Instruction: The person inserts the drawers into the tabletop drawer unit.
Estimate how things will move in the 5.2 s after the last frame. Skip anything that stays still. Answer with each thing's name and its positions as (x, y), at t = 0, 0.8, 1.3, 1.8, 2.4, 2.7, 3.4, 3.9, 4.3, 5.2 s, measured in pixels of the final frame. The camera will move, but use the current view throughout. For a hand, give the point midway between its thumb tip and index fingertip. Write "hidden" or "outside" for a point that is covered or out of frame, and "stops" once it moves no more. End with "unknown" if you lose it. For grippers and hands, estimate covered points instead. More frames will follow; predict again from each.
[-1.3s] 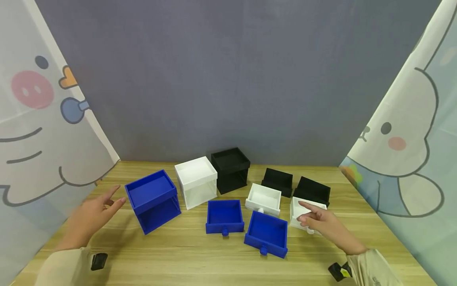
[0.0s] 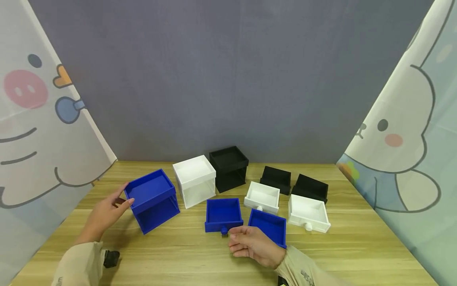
blue drawer with knob: (224, 216) (224, 216) (224, 216) (224, 216) (219, 218) (212, 223) (189, 216) (177, 218) (170, 225) (166, 228)
right hand: (228, 241) (219, 244) (218, 236) (218, 236) (214, 239) (209, 246) (189, 241) (175, 242) (168, 247) (164, 249)

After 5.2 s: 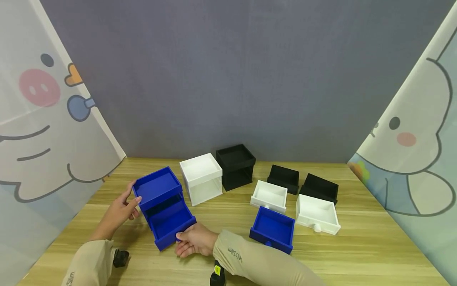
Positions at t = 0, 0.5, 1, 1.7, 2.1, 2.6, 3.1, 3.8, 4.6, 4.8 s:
blue drawer with knob: (172, 225) (171, 224) (170, 225) (171, 223) (171, 222) (170, 219) (169, 218) (167, 216) stops
right hand: (170, 246) (169, 246) (168, 247) (172, 240) (171, 241) (168, 235) (167, 231) (165, 227) (163, 223) (162, 222)

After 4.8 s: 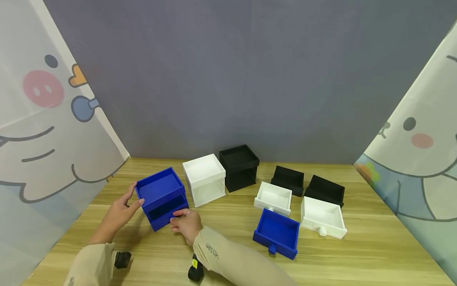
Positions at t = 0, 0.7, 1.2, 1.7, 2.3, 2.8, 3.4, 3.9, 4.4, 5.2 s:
blue drawer with knob: (276, 234) (276, 234) (276, 234) (276, 230) (273, 227) (257, 225) (249, 226) (226, 219) (198, 216) (178, 222)
right hand: (165, 223) (191, 243) (251, 262) (272, 262) (270, 255) (261, 246) (257, 244) (233, 237) (205, 233) (181, 240)

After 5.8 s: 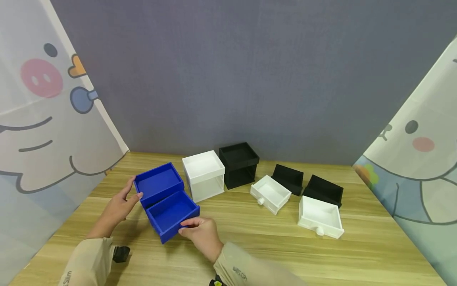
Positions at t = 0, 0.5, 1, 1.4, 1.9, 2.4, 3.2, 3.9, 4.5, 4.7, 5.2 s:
blue drawer with knob: (173, 216) (171, 214) (170, 214) (170, 214) (168, 215) (172, 213) (169, 214) (168, 213) (168, 211) (168, 210) (166, 208)
right hand: (174, 234) (169, 230) (169, 230) (168, 229) (167, 227) (171, 226) (168, 230) (166, 228) (166, 224) (167, 221) (163, 218)

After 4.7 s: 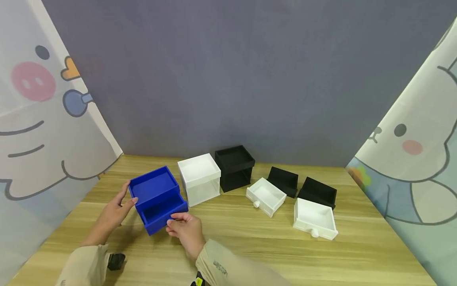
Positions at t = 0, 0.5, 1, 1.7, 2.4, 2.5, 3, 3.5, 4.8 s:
blue drawer with knob: (164, 214) (162, 210) (163, 210) (161, 210) (160, 209) (160, 209) (160, 207) (169, 199) (169, 199)
left hand: (127, 190) (126, 191) (126, 190) (126, 190) (126, 191) (127, 191) (126, 191) (127, 192) (178, 166)
right hand: (163, 224) (159, 222) (159, 220) (157, 219) (155, 216) (155, 215) (154, 213) (189, 213) (253, 210)

